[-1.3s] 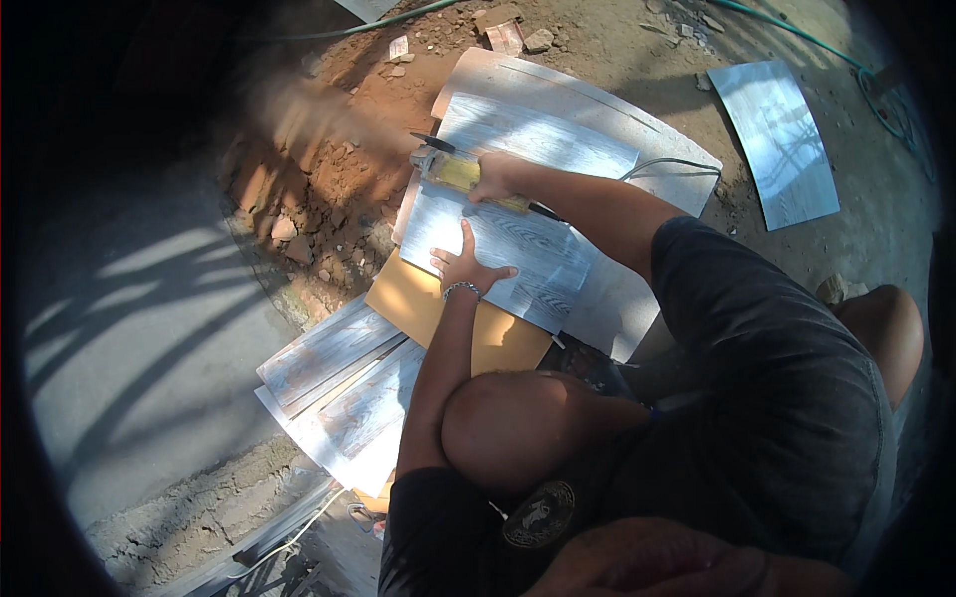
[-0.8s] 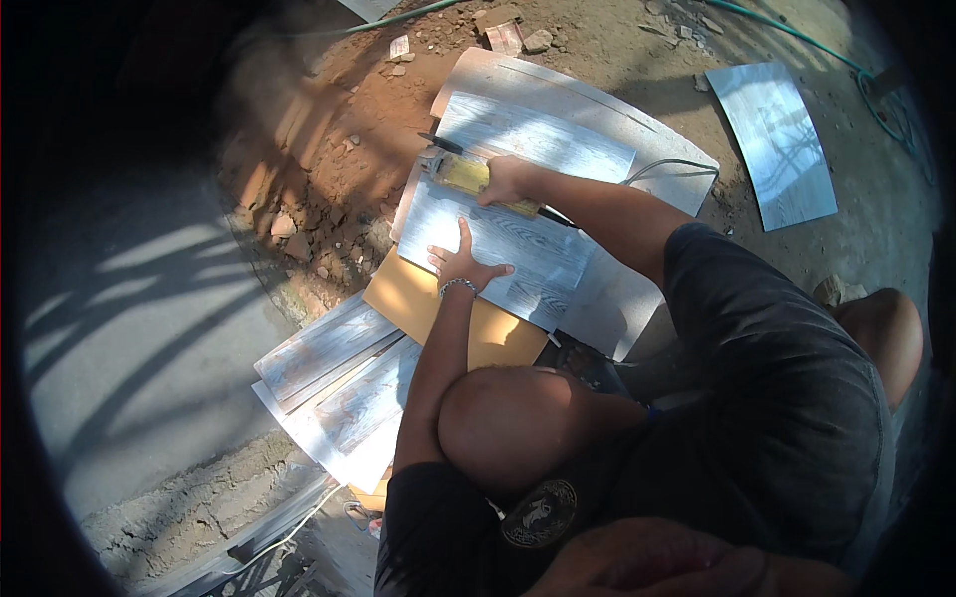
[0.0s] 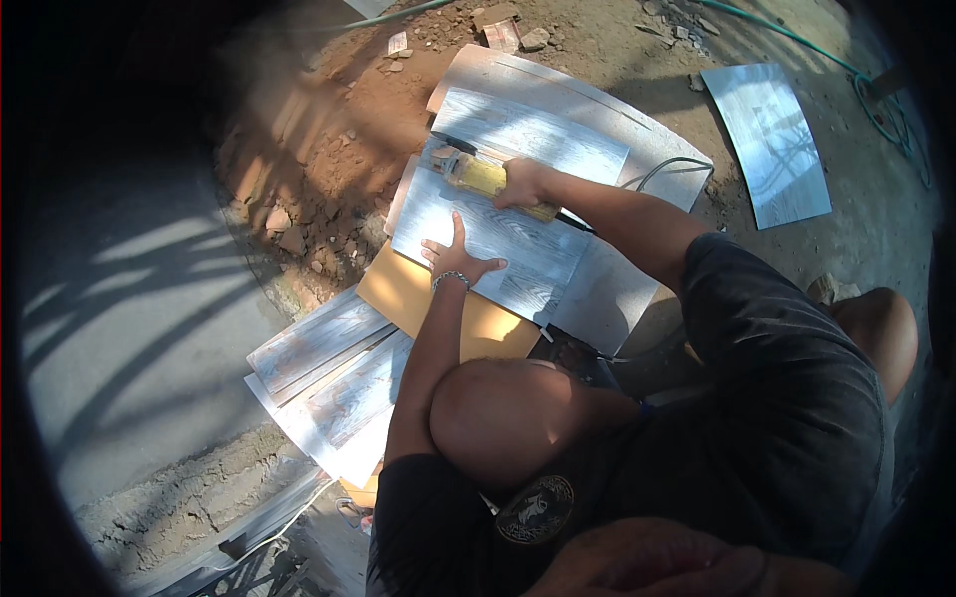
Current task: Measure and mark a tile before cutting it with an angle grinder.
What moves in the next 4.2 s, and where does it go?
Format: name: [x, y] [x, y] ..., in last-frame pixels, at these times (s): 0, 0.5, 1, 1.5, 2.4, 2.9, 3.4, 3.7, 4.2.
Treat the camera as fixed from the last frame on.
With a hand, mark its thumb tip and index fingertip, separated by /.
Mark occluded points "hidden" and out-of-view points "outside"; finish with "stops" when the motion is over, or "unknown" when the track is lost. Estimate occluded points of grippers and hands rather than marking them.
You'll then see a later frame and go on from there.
yellow angle grinder: [485, 179] [499, 183] [508, 187] [518, 191] [540, 202] [551, 205] [565, 213] [577, 218] [596, 227]
right hand: [498, 205]/[512, 183] [513, 210]/[522, 188] [522, 214]/[531, 190] [531, 221]/[540, 196] [558, 232]/[566, 208] [571, 236]/[576, 212] [581, 246]/[587, 219] unknown

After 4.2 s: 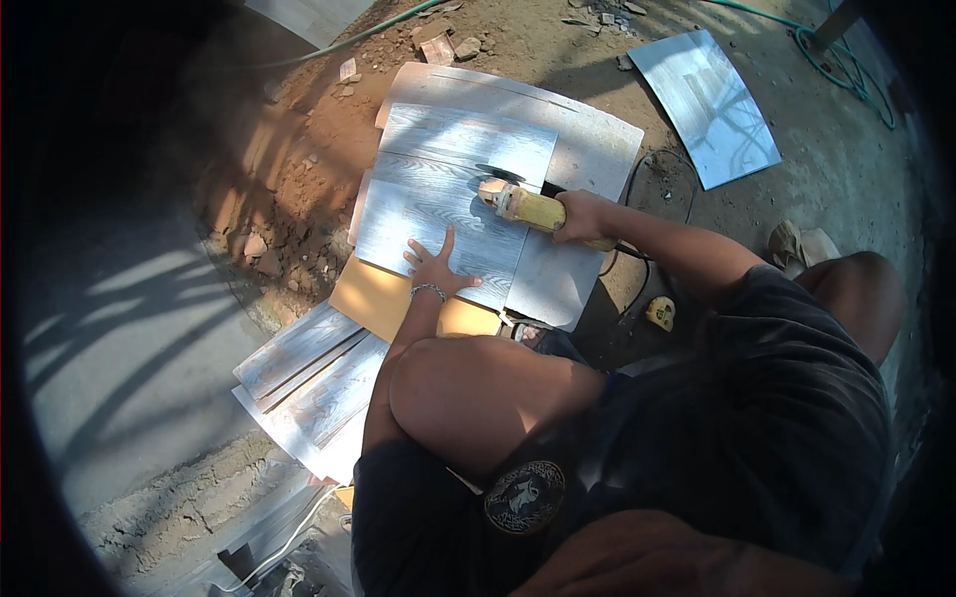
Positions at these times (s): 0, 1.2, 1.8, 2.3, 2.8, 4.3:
yellow angle grinder: [538, 210] [551, 215] [566, 220] [549, 214] [577, 224] [681, 85]
right hand: [556, 240]/[558, 215] [569, 245]/[572, 218] [585, 249]/[586, 223] [566, 243]/[569, 217] [595, 254]/[597, 228] [675, 105]/[676, 108]

